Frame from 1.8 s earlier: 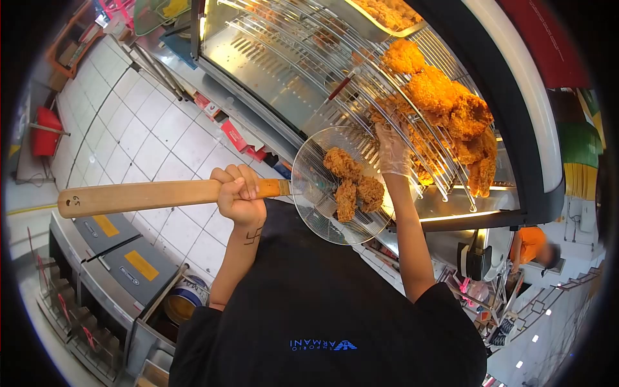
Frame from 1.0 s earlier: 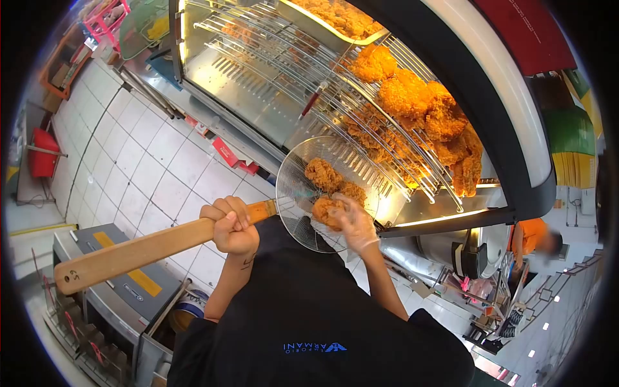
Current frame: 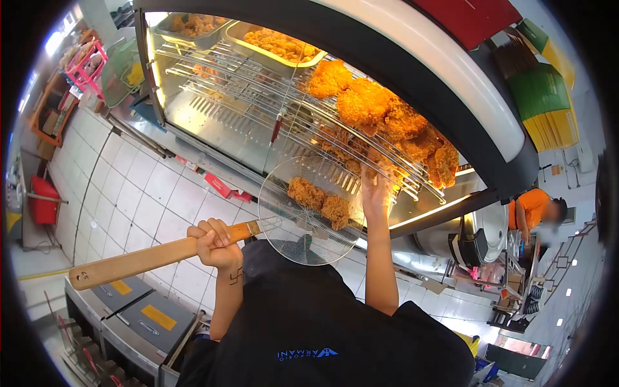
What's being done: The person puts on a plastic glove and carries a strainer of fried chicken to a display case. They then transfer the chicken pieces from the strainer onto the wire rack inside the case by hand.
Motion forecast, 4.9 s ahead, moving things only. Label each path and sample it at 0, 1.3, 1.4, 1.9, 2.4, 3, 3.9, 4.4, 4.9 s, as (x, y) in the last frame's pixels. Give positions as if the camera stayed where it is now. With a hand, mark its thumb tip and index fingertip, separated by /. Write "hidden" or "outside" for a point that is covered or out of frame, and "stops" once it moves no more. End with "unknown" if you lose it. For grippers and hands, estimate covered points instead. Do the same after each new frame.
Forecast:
wire strainer with wooden handle: (259, 226) (260, 223) (260, 223) (265, 226) (267, 229) (259, 226) (239, 226) (245, 223) (227, 227)
fried chicken piece: (336, 211) (335, 209) (333, 208) (359, 177) (351, 174) (309, 154) hidden hidden hidden
fried chicken piece: (306, 193) (307, 190) (309, 190) (316, 194) (318, 199) (306, 195) (269, 196) (281, 197) (247, 204)
left hand: (208, 232)/(205, 241) (206, 226)/(204, 236) (208, 226)/(205, 235) (210, 226)/(207, 237) (211, 225)/(207, 237) (200, 223)/(198, 234) stops
right hand: (384, 171)/(389, 162) (348, 215)/(351, 193) (336, 221)/(335, 196) (367, 186)/(373, 176) (360, 181)/(363, 171) (326, 166)/(317, 157) (311, 88)/(304, 79) (304, 108)/(297, 99) (286, 168)/(281, 153)

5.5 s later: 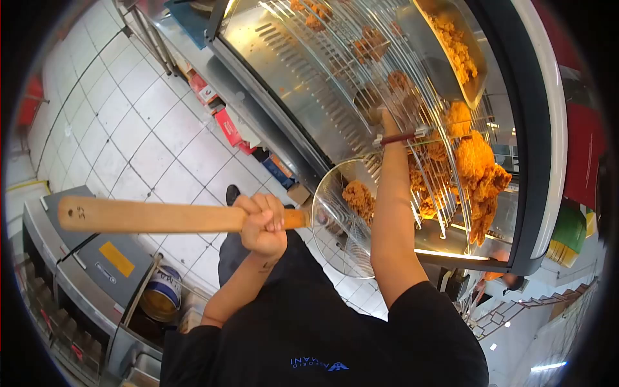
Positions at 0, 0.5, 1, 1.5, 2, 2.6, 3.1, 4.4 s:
wire strainer with wooden handle: (309, 219) (304, 199) (307, 195) (313, 195) (310, 201) (307, 205) (309, 211) (359, 247)
fried chicken piece: (359, 199) (355, 181) (359, 175) (359, 176) (357, 183) (356, 190) (360, 197) (382, 191)
left hand: (264, 210)/(257, 220) (256, 196)/(247, 203) (254, 185)/(244, 193) (255, 181)/(245, 187) (250, 176)/(240, 184) (247, 173)/(239, 184) (250, 183)/(240, 192) (314, 245)/(299, 253)
right hand: (392, 105)/(396, 99) (405, 116)/(408, 112) (407, 111)/(410, 108) (408, 112)/(408, 107) (304, 116)/(303, 108) (378, 113)/(377, 106) (418, 114)/(418, 105) (379, 210)/(380, 194)

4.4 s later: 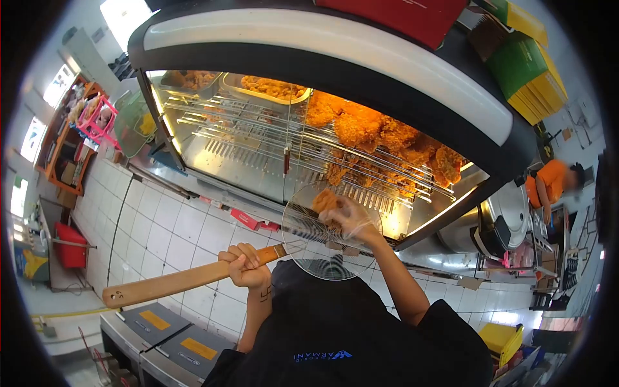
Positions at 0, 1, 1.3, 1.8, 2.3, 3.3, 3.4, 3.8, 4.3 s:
wire strainer with wooden handle: (284, 250) (282, 249) (284, 251) (284, 249) (287, 247) (286, 254) (283, 256) (266, 271) (209, 300)
fried chicken piece: (326, 202) (314, 178) (304, 162) hidden hidden hidden hidden hidden hidden
small fried chicken scrap: hidden hidden (329, 222) (332, 220) (331, 220) (383, 381) hidden hidden hidden
left hand: (239, 256)/(236, 264) (234, 254)/(232, 263) (235, 254)/(233, 262) (235, 250)/(233, 259) (242, 255)/(239, 262) (241, 260)/(239, 268) (241, 263)/(239, 271) (226, 289)/(225, 295) (178, 324)/(181, 330)
right hand: (328, 217)/(331, 205) (330, 173)/(314, 174) (309, 150)/(303, 146) (332, 150)/(322, 143) (328, 225)/(332, 218) (416, 356)/outside (415, 375)/outside outside (287, 173)/(272, 167)

